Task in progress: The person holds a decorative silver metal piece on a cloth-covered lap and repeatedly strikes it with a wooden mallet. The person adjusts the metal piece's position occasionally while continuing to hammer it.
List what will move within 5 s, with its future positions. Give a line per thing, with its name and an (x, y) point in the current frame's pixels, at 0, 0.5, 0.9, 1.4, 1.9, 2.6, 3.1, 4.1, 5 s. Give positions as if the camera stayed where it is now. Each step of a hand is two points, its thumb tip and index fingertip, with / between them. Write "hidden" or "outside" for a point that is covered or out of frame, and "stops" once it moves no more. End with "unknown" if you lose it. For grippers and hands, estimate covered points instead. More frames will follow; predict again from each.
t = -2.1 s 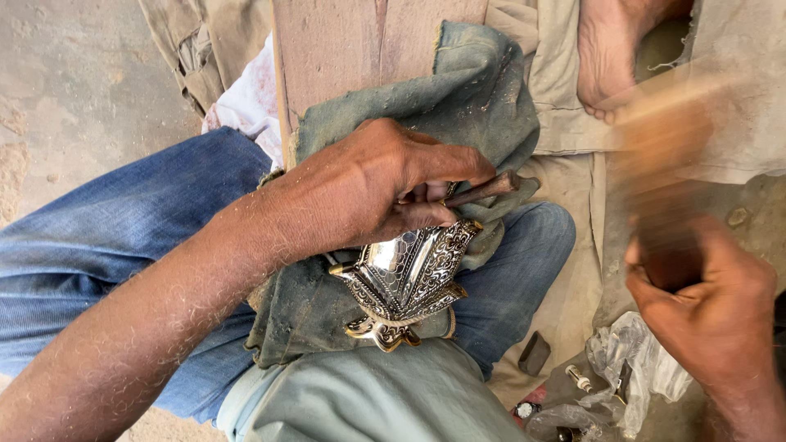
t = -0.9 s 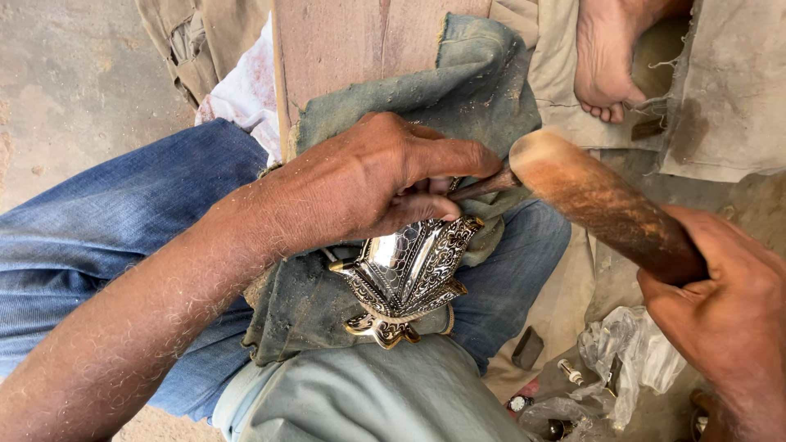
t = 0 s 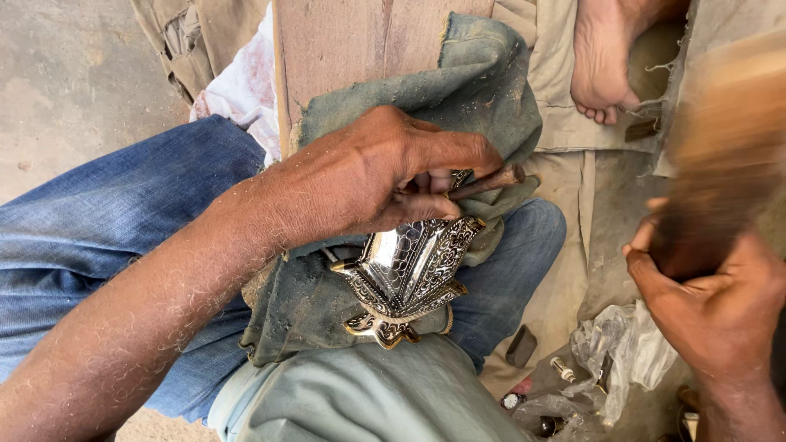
wooden mallet stick: (722, 166) (631, 205) (688, 213) (665, 274) (705, 311) (626, 204) (712, 199) (738, 215) (704, 343)
small metal punch: (488, 183) (491, 181) (481, 165) (412, 236) (426, 232) (448, 241) (451, 239) (453, 246) (437, 229)
left hand: (457, 223)/(507, 170) (462, 221)/(503, 166) (458, 216)/(483, 150) (414, 278)/(415, 228) (427, 272)/(418, 237) (441, 277)/(454, 227) (438, 273)/(449, 224) (438, 278)/(451, 229) (438, 267)/(432, 230)
right hand: (641, 248)/(660, 214) (657, 255)/(660, 224) (633, 294)/(659, 260) (575, 326)/(601, 294) (613, 332)/(664, 289) (637, 287)/(651, 255) (639, 288)/(653, 286) (675, 293)/(647, 270) (681, 323)/(702, 285)

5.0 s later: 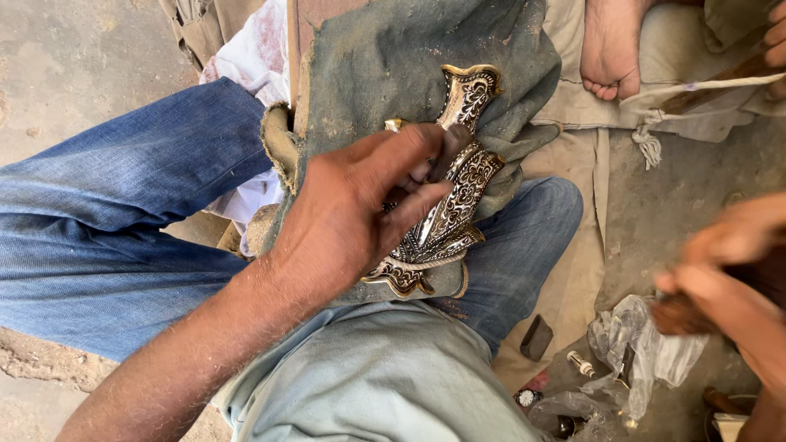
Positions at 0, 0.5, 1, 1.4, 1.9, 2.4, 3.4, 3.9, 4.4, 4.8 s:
wooden mallet stick: (731, 289) (637, 107) (545, 104) (534, 131) (743, 183) (623, 114) (768, 96) (749, 105) (738, 107) (589, 80)
small metal punch: (447, 152) (455, 149) (460, 156) (464, 165) (412, 126) (435, 132) (439, 130) (445, 138) (456, 141) (458, 147)
left hand: (447, 194)/(442, 152) (447, 197)/(450, 137) (455, 195)/(464, 140) (456, 192)/(471, 146) (432, 180)/(416, 128) (436, 176)/(430, 116) (441, 176)/(437, 113) (442, 187)/(446, 125) (448, 190)/(454, 127) (452, 186)/(467, 127)
right hand: (704, 270)/(725, 228) (617, 199)/(631, 135) (591, 199)/(611, 123) (599, 219)/(626, 128) (651, 209)/(672, 204) (711, 164)/(709, 115) (696, 156)/(687, 125) (676, 184)/(681, 149) (645, 178)/(659, 127) (618, 168)/(638, 118)

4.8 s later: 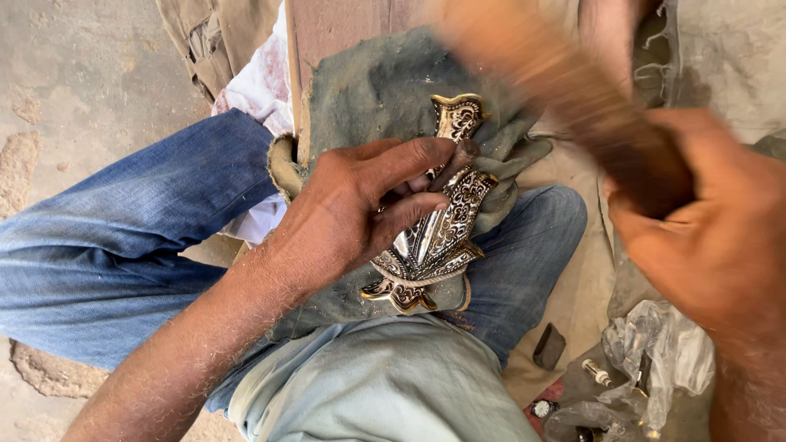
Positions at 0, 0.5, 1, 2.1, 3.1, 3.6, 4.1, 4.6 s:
wooden mallet stick: (577, 98) (581, 177) (738, 226) hidden (558, 256) (720, 169) (635, 60) (716, 58)
small metal punch: (452, 167) (454, 179) (468, 175) (330, 171) (413, 114) (460, 96) (467, 102) (466, 103)
left hand: (448, 203)/(459, 148) (450, 209)/(466, 153) (451, 210)/(469, 152) (335, 212)/(327, 180) (425, 165)/(415, 110) (453, 153)/(463, 90) (456, 153)/(471, 86) (450, 154)/(471, 89)
right hand: (611, 180)/(626, 133) (651, 231)/(662, 204) (672, 245)/(695, 213) unknown

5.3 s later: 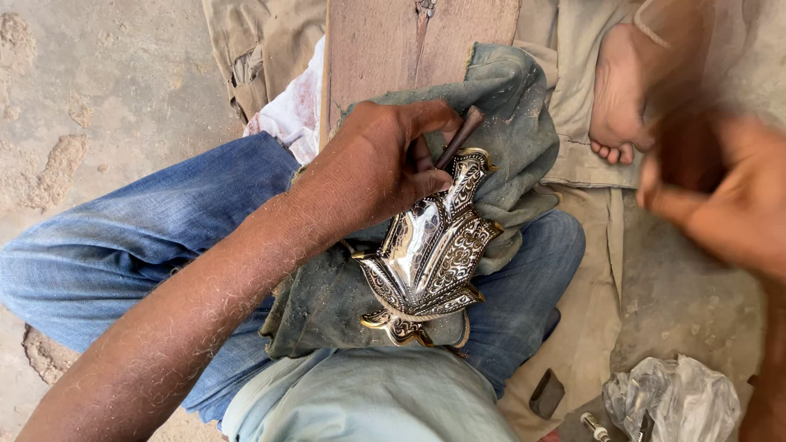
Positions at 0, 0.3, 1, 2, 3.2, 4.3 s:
wooden mallet stick: (688, 110) (711, 120) (622, 95) (640, 96) (666, 89) (660, 102)
left hand: (450, 183)/(456, 137) (450, 176)/(451, 121) (447, 179)/(450, 118) (446, 181)/(453, 122) (439, 180)/(444, 128) (444, 180)/(450, 127)
right hand: (638, 186)/(649, 139) (638, 192)/(657, 146) (645, 190)/(644, 143) (643, 200)/(644, 163) (647, 185)/(638, 146) (653, 201)/(661, 158)

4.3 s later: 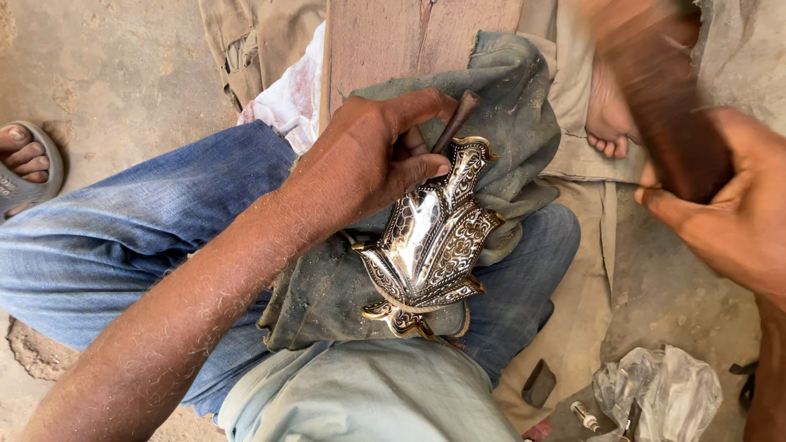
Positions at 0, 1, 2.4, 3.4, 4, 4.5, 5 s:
wooden mallet stick: (657, 98) (525, 302) (721, 101) (561, 97) (593, 111) (758, 206) (755, 190)
small metal punch: (453, 123) (352, 243) (465, 159) (468, 168) (469, 166) (440, 150) (460, 173)
left hand: (446, 169)/(453, 116) (380, 275)/(361, 235) (460, 204)/(464, 146) (464, 209)/(476, 144) (459, 210)/(470, 153) (449, 199)/(454, 139) (452, 211)/(457, 159)
right hand: (646, 196)/(655, 153) (502, 324)/(512, 300) (651, 185)/(664, 121) (636, 200)/(630, 146) (630, 209)/(633, 164) (684, 216)/(743, 166) (660, 238)/(699, 192)

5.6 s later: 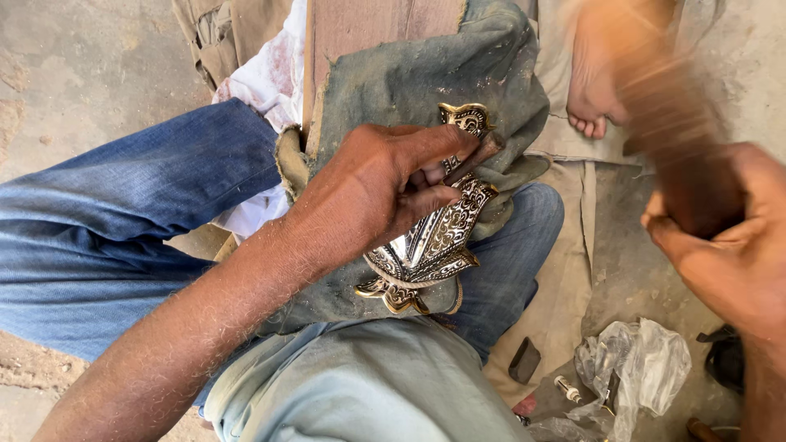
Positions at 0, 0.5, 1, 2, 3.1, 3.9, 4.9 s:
wooden mallet stick: (669, 123) (706, 127) (613, 149) (723, 199) (665, 127) (689, 138) (750, 128)
right hand: (658, 220)/(667, 180) (654, 225)/(669, 203) (654, 226)/(666, 200) (655, 225)/(671, 212) (670, 216)/(673, 198) (680, 212)/(689, 188) (693, 239)/(700, 242)

